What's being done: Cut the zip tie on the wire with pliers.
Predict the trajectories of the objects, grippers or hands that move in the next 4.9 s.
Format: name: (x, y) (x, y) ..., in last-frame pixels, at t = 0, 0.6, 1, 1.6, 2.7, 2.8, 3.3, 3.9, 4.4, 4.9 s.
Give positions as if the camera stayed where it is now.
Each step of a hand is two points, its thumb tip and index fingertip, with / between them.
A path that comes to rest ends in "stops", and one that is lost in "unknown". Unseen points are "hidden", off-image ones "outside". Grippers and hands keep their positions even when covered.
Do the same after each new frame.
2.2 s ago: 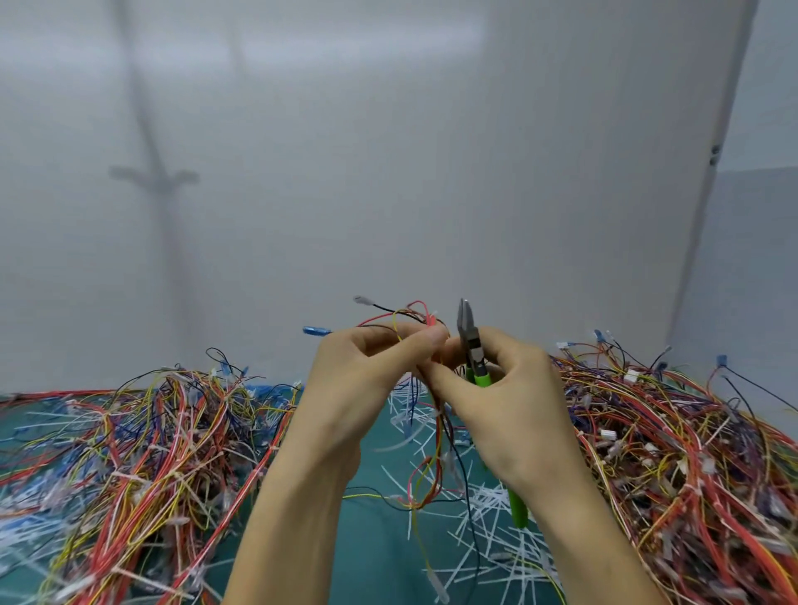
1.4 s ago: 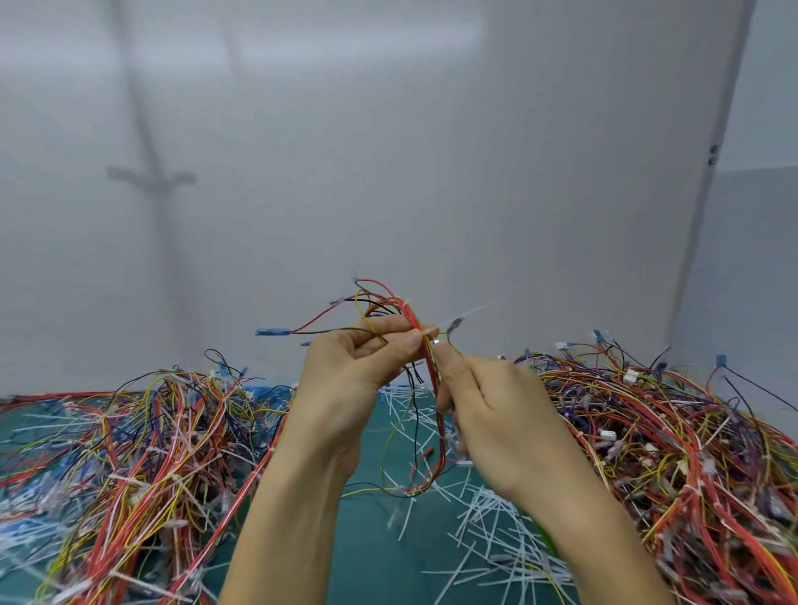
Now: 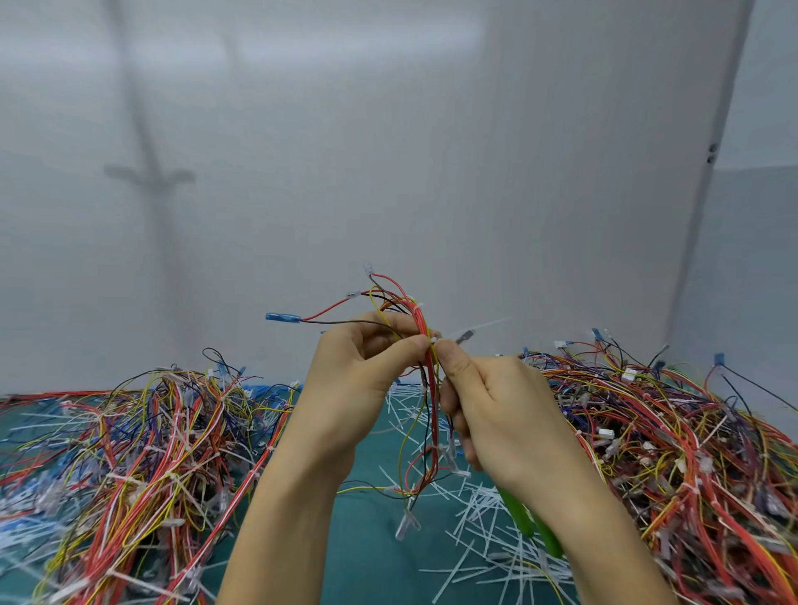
green-handled cutting pliers: (514, 501) (485, 462) (487, 382) (510, 371) (524, 513) (521, 515) hidden hidden (519, 536) (503, 395)
red, yellow and black wire harness: (428, 349) (420, 349) (431, 344) (454, 324) (398, 333) (400, 332) (405, 322) (404, 321) (405, 324) (397, 335)
left hand: (426, 342)/(428, 335) (412, 325)/(412, 321) (407, 345)/(417, 292) (440, 382)/(407, 263) (405, 321)/(346, 261) (409, 323)/(350, 264) (421, 325)/(362, 268) (421, 328)/(364, 273) (431, 330)/(419, 291) (407, 342)/(396, 321)
right hand: (441, 331)/(441, 400) (453, 318)/(443, 395) (430, 349)/(440, 373) (460, 329)/(456, 346) (447, 340)/(439, 405) (445, 338)/(438, 408) (434, 341)/(431, 399) (428, 338)/(438, 400) (436, 334)/(439, 405) (438, 376)/(452, 394)

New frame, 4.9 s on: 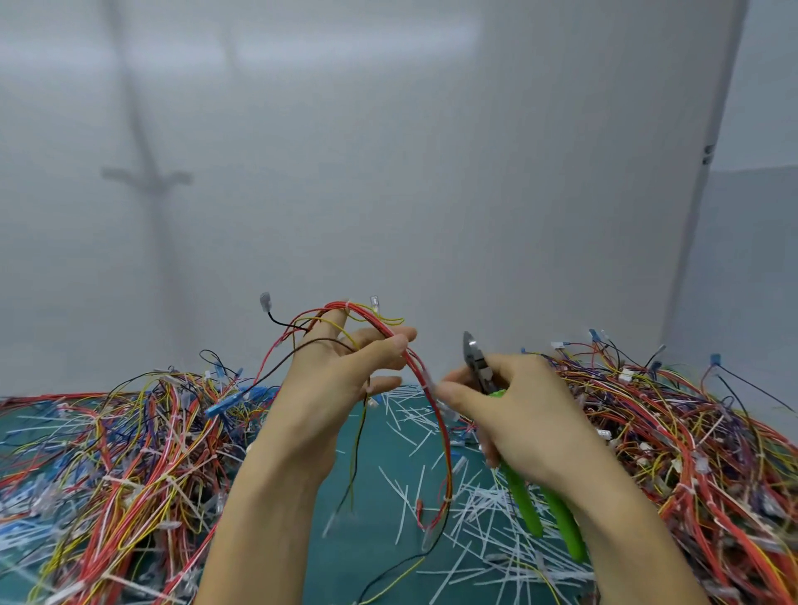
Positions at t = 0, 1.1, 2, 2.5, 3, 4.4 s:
green-handled cutting pliers: (499, 397) (482, 389) hidden hidden (502, 481) (511, 375)
red, yellow and black wire harness: (393, 337) (390, 337) (400, 326) (402, 326) (391, 325) (449, 322)
left hand: (403, 343)/(392, 323) (409, 351)/(341, 257) (410, 342)/(341, 247) (412, 345)/(347, 250) (403, 331)/(328, 256) (459, 402)/(458, 392)
right hand: (433, 377)/(448, 396) (416, 352)/(429, 374) (439, 353)/(443, 407) (431, 358)/(449, 418) (470, 313)/(455, 387) (445, 337)/(457, 351)

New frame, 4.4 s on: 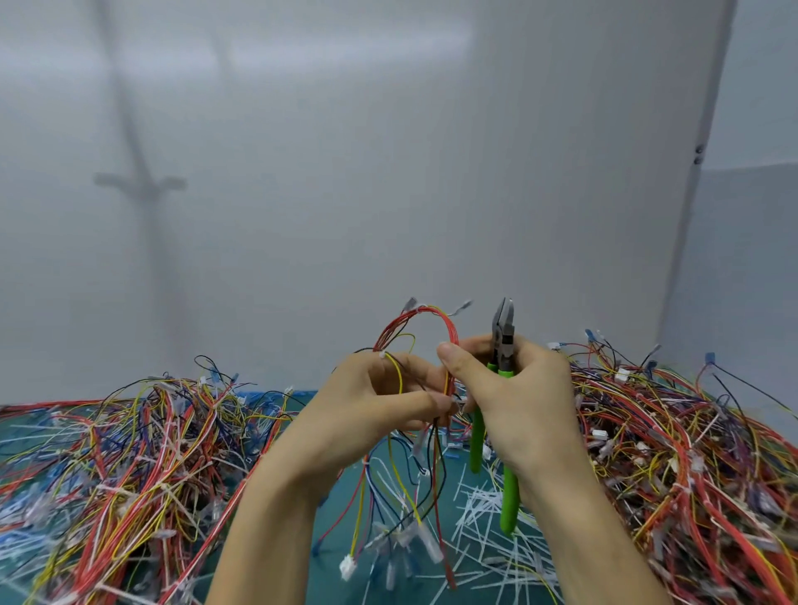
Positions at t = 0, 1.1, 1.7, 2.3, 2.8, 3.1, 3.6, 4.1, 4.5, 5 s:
green-handled cutting pliers: (505, 377) (495, 369) (423, 349) (461, 446) (506, 518) (490, 513) (497, 411) (493, 391) (507, 387) (522, 376)
red, yellow and black wire harness: (443, 324) (377, 310) (380, 305) (381, 303) (381, 302) (381, 304) (365, 310) (369, 318) (441, 351) (442, 323)
left hand: (454, 404)/(453, 395) (410, 348)/(420, 327) (421, 353)/(428, 332) (417, 355)/(426, 331) (421, 349)/(430, 327) (421, 348)/(430, 328) (390, 327)/(396, 312) (399, 340)/(402, 318) (476, 449)/(481, 468) (340, 362)/(374, 421)
right hand: (439, 340)/(452, 353) (462, 323)/(455, 373) (434, 341)/(441, 407) (433, 339)/(428, 414) (439, 336)/(438, 414) (443, 335)/(434, 416) (452, 345)/(455, 377) (439, 366)/(442, 386) (459, 355)/(470, 375) (482, 335)/(484, 340)

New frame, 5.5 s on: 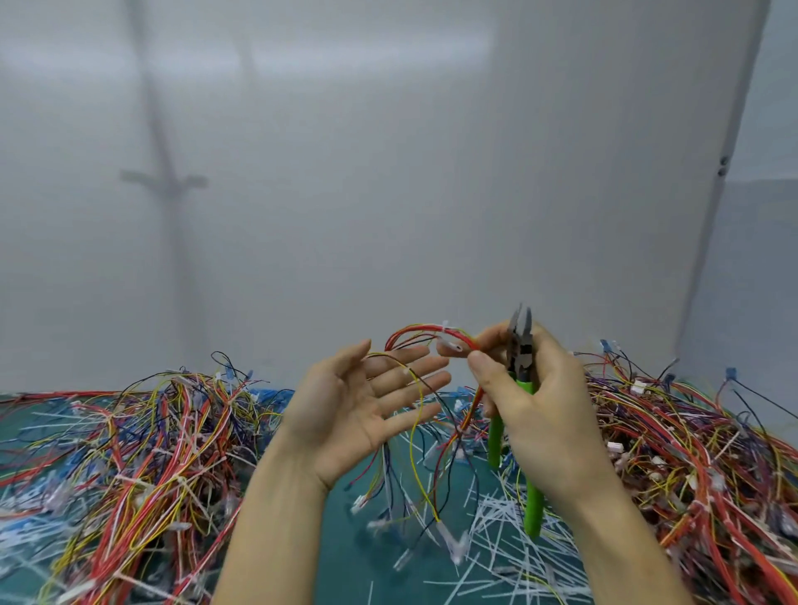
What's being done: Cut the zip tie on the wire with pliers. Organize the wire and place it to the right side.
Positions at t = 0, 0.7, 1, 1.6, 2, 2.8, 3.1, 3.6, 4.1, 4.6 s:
green-handled cutting pliers: (522, 389) (486, 559) (482, 579) (480, 570) (481, 576) (490, 557) stops
red, yellow and black wire harness: (443, 332) (348, 338) (345, 315) (357, 310) (363, 315) (403, 342) (450, 345) (491, 346) (433, 383) (443, 385)
left hand: (380, 342)/(434, 355) (346, 340)/(379, 325) (339, 317)/(375, 298) (347, 314)/(384, 294) (354, 314)/(392, 296) (395, 347)/(431, 335) (439, 367)/(466, 370) (454, 331)/(469, 353) (430, 339)/(430, 316) (448, 356)/(428, 343)
right hand: (468, 350)/(473, 348) (453, 468)/(473, 455) (444, 492)/(465, 469) (449, 496)/(474, 475) (448, 499)/(473, 475) (456, 411)/(451, 402) (485, 322)/(448, 342) (472, 340)/(462, 345) (422, 416)/(431, 435) (431, 390)/(436, 394)

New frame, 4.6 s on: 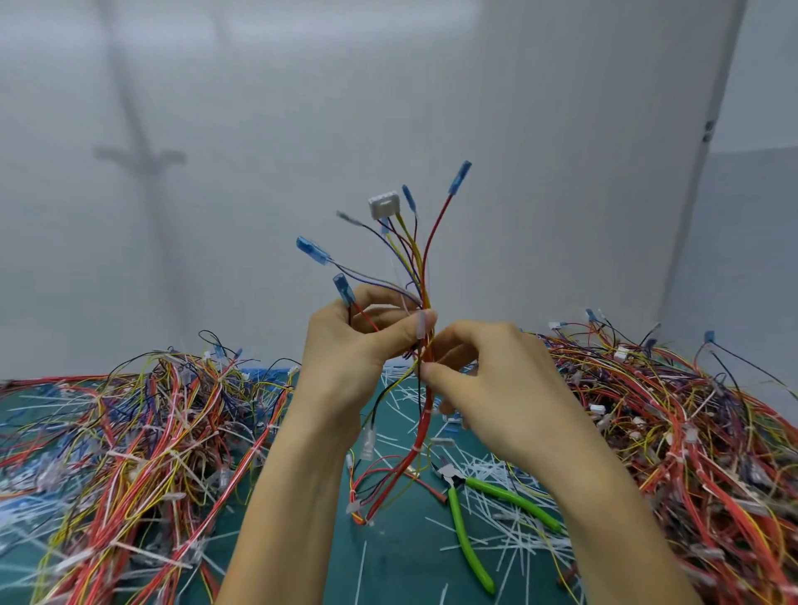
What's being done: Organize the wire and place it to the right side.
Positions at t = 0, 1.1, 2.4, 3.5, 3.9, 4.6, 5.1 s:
red, yellow and black wire harness: (428, 349) (464, 331) (416, 330) (398, 307) (392, 288) (373, 362) (429, 357)
left hand: (432, 321)/(412, 310) (377, 293)/(395, 318) (424, 333)/(388, 270) (387, 297)/(371, 283) (327, 283)/(326, 274) (335, 318)/(326, 314) (442, 341)/(461, 344)
right hand: (416, 354)/(421, 359) (465, 308)/(462, 316) (420, 342)/(416, 337) (390, 392)/(395, 360) (418, 373)/(411, 369) (425, 369)/(431, 315) (435, 305)/(432, 286)

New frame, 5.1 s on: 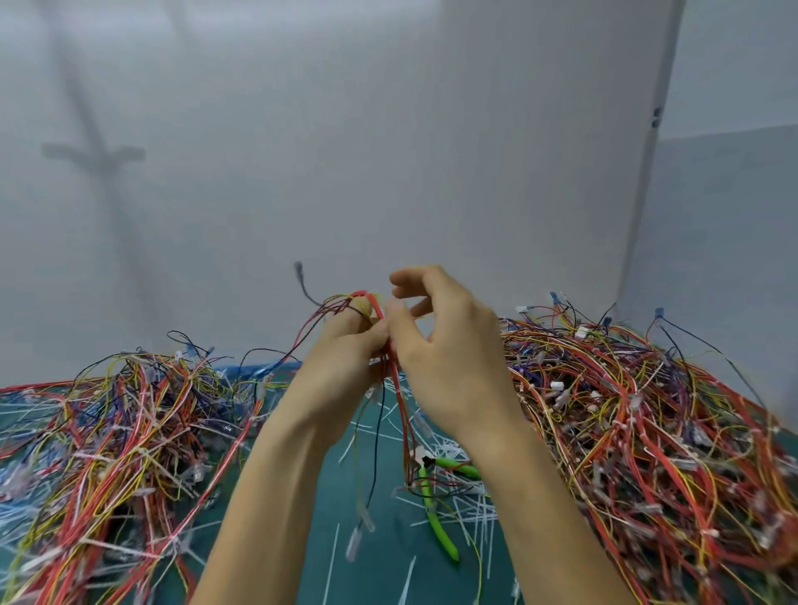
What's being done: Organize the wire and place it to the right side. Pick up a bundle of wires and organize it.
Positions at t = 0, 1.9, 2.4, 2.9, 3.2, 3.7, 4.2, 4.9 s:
red, yellow and black wire harness: (387, 343) hidden (639, 412) stops
red wire harness with white zip ties: (227, 455) (227, 455) (227, 455) (227, 455) (227, 455) (196, 409) (246, 413) (358, 389)
right hand: (387, 293)/(385, 275) (468, 295)/(458, 279) (447, 285)/(431, 282) (420, 320)/(412, 308) (400, 337)/(398, 323) (394, 346)/(391, 346) (381, 342)/(377, 349) (399, 325)/(380, 352)

